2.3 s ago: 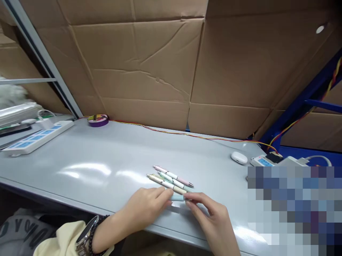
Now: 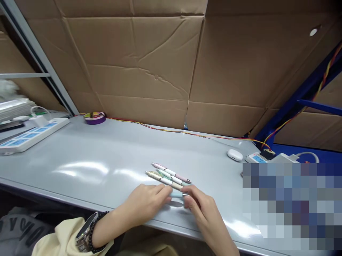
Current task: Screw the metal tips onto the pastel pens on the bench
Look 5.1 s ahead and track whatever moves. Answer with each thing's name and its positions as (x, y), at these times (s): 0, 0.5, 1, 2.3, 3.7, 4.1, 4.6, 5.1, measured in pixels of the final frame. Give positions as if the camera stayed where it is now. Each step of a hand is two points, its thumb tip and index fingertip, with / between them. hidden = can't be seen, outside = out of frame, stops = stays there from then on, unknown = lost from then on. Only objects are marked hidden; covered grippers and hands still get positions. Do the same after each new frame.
pastel blue pen: (174, 194) (176, 192) (173, 205) (173, 206) (171, 208) (171, 206) (168, 197) (167, 200)
left hand: (166, 197)/(164, 200) (166, 196)/(170, 195) unknown
right hand: (185, 194)/(181, 200) (184, 193)/(181, 196) (182, 199)/(183, 201) (182, 204)/(185, 205) (178, 208)/(174, 224) (178, 207)/(173, 220) (197, 196)/(194, 207) (185, 198)/(186, 180)

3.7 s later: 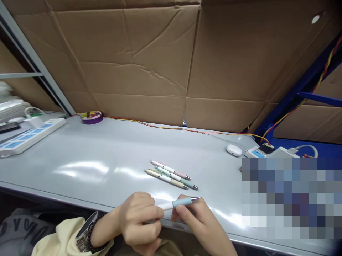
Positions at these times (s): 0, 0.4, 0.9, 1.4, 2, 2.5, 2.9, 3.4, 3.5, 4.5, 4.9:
pastel blue pen: (170, 205) (170, 203) (167, 194) (166, 197) (168, 189) (176, 177) (172, 174) (168, 171) stops
pastel yellow pen: (166, 179) (166, 179) (166, 179) (166, 179) (166, 179) (175, 172) (176, 170) (181, 189) (179, 193) stops
pastel green pen: (176, 178) (176, 178) (176, 178) (176, 178) (176, 178) (177, 170) (176, 167) stops
pastel pink pen: (170, 169) (170, 169) (170, 169) (170, 169) (170, 169) (177, 167) (171, 161) stops
left hand: (156, 232)/(155, 238) (158, 231)/(155, 235) (154, 220)/(154, 225) (150, 212)/(147, 209) (163, 186)/(172, 168) (174, 176)/(176, 164) (166, 171)/(171, 167) (172, 186)/(177, 185) (171, 194)/(179, 189) (169, 194)/(173, 197) (170, 195)/(173, 196)
right hand: (177, 205)/(173, 220) (177, 204)/(173, 217) (196, 192)/(193, 204) (184, 194)/(185, 177) (184, 190)/(185, 171) (184, 178)/(187, 161) (202, 183)/(197, 172) (194, 190)/(193, 208) (190, 189)/(193, 209) (187, 192)/(188, 201) (187, 189)/(192, 206)

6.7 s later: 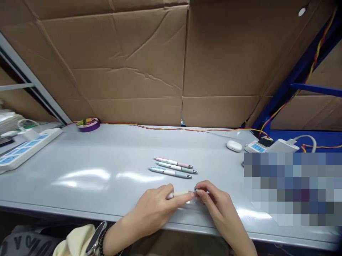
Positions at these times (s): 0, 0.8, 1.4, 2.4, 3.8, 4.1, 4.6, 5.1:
pastel blue pen: (170, 173) (170, 173) (174, 174) (178, 178) (179, 197) (178, 199) (180, 195) (182, 195)
pastel yellow pen: (172, 195) (183, 198) (159, 180) stops
metal pen tip: (196, 191) (206, 187) (214, 185) stops
left hand: (173, 202)/(191, 194) (176, 199)/(181, 196) (172, 187)/(177, 177) (160, 178)/(166, 177) (174, 200)/(169, 203) (181, 202)/(182, 198) (177, 196)/(179, 198) (174, 196)/(180, 199)
right hand: (198, 189)/(195, 196) (209, 181)/(219, 196) (218, 176)/(218, 190) (217, 179)/(213, 189) (201, 188)/(207, 209) (191, 191)/(199, 209) (189, 194)/(185, 195) (188, 192)/(189, 198)

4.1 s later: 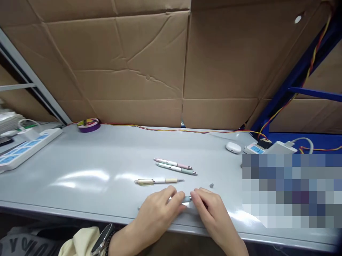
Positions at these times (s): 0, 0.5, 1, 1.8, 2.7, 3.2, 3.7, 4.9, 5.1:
pastel blue pen: (179, 200) (181, 196) (183, 196) (185, 199) (172, 197) (172, 196) (172, 195) (174, 190) (174, 190)
metal pen tip: hidden (190, 195) (192, 194) (191, 199) (193, 194) (194, 193) (193, 193) (217, 185) (216, 183)
left hand: (182, 203)/(183, 198) (178, 197)/(180, 199) (175, 197)/(181, 200) (179, 200)/(184, 201) (173, 198)/(188, 194) (170, 197)/(189, 194) (170, 197)/(188, 194) (170, 192)/(170, 194) (169, 191)/(172, 190)
right hand: (192, 192)/(199, 210) (190, 195)/(186, 195) (189, 193)/(190, 198) (192, 193)/(198, 211) (196, 191)/(191, 181) (197, 190)/(196, 185) (196, 191)/(190, 190) (220, 185)/(217, 184) (219, 186)/(214, 179)

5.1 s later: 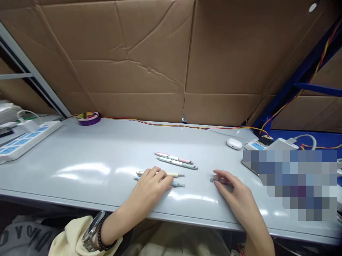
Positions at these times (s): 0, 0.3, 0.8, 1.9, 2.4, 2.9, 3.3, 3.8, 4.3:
pastel blue pen: (173, 183) (160, 179) stops
pastel green pen: (177, 163) (177, 163) (181, 164) (175, 192) (174, 191) (173, 193) (176, 193) (175, 194) (178, 193)
left hand: (169, 185)/(171, 183) (169, 176)/(166, 179) (179, 163)/(175, 161) (173, 197)/(169, 196) (170, 194)/(168, 197) (168, 192)/(167, 197) (171, 196)/(171, 193) (168, 194)/(169, 196) (167, 193)/(173, 191)
right hand: (218, 181)/(213, 174) (220, 181)/(215, 171) (227, 176)/(221, 172) (192, 191)/(194, 200) (192, 188)/(190, 189) (190, 191)/(192, 204) (189, 194)/(188, 194) (192, 190)/(188, 201) (193, 190)/(188, 197)

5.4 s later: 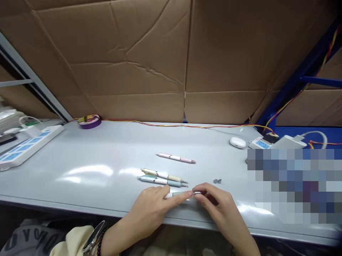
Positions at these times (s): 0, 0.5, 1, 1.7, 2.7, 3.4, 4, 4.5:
pastel green pen: (171, 195) (171, 194) (176, 200) (176, 197) (175, 186) stops
pastel pink pen: (176, 158) (176, 158) (176, 158) (176, 158) (176, 158) (187, 172) (178, 192) (181, 193)
metal pen tip: (197, 193) (202, 187) (228, 194) (223, 213) (224, 186) stops
left hand: (164, 199)/(190, 192) (166, 197)/(190, 193) (169, 200)/(176, 194) (169, 199)/(175, 196) (173, 171)/(177, 167) (182, 172)/(176, 175) (174, 192)/(173, 195) (171, 192)/(176, 191)
right hand: (196, 193)/(191, 197) (203, 187)/(199, 186) (230, 187)/(237, 212) (224, 216)/(214, 215) (224, 180)/(232, 191) (237, 190)/(226, 202) (194, 196)/(190, 201) (194, 197)/(186, 194)

